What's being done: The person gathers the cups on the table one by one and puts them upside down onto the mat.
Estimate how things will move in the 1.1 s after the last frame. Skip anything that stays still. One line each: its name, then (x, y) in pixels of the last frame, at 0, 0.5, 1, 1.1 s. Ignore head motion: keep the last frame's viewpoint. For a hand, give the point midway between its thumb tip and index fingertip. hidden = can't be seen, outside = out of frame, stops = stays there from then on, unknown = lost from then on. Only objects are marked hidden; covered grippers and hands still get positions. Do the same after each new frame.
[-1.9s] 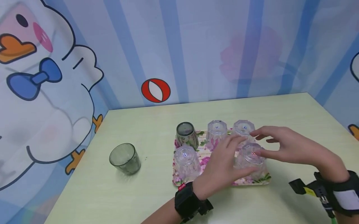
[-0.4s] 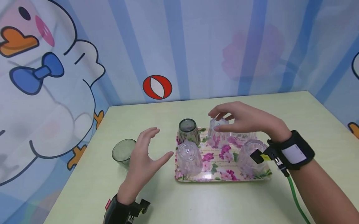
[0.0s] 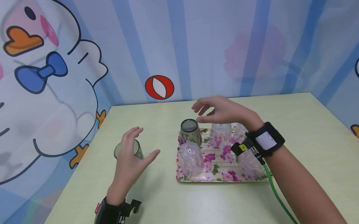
left hand: (152, 138) (135, 138) (128, 141) (128, 141)
right hand: (193, 116) (174, 112) (153, 117) (150, 119)

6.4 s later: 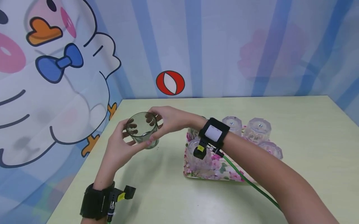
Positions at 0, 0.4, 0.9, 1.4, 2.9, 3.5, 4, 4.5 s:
smoky green glass cup: (143, 129) (148, 128) (156, 126) (163, 126) (189, 127) (197, 127) (205, 128) (212, 127)
left hand: (144, 128) (149, 126) (157, 125) (164, 125) (188, 126) (196, 126) (203, 127) (211, 127)
right hand: (150, 127) (155, 126) (162, 125) (170, 124) (193, 127) (201, 127) (208, 127) (216, 127)

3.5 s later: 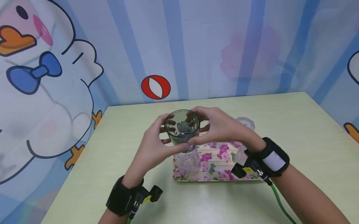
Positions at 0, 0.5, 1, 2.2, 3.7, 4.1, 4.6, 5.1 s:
smoky green glass cup: (183, 129) (190, 129) (197, 128) (212, 130) (213, 128) stops
left hand: (182, 128) (189, 128) (196, 128) (210, 129) (212, 132) (211, 134) stops
right hand: (187, 128) (193, 128) (201, 127) (214, 129) (216, 127) (216, 126) (217, 127) (218, 128)

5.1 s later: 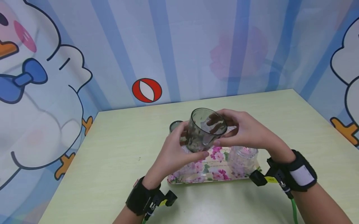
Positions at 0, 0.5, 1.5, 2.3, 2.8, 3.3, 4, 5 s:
left hand: (200, 135) (198, 134) (193, 132) (191, 131) (190, 130) stops
right hand: (209, 129) (209, 128) (210, 131) (211, 132) (210, 134) (209, 137) (208, 139) (205, 144)

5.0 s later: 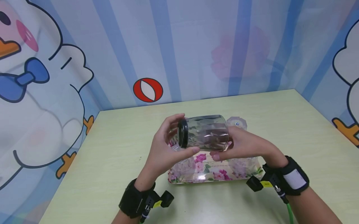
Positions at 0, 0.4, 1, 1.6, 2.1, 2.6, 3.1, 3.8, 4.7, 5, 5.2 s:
smoky green glass cup: (204, 133) (204, 134) (203, 136) (202, 137) (202, 137) (201, 139) (201, 140) stops
right hand: (206, 144) (204, 145) (201, 145) (198, 149) (197, 148) (195, 149) (193, 151) (193, 153) (205, 139) stops

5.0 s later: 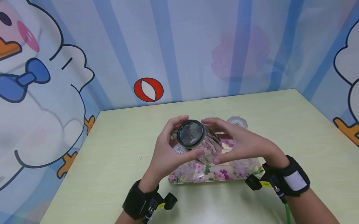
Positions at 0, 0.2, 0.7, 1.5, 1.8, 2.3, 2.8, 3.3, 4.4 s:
smoky green glass cup: (199, 141) (199, 142) (200, 143) (200, 143) (199, 142) (198, 140) (197, 137) stops
left hand: (194, 132) (195, 132) (195, 132) (195, 132) (195, 131) (193, 130) (191, 128) (189, 126) (191, 128)
right hand: (205, 137) (204, 137) (201, 137) (201, 139) (200, 138) (199, 137) (198, 135) stops

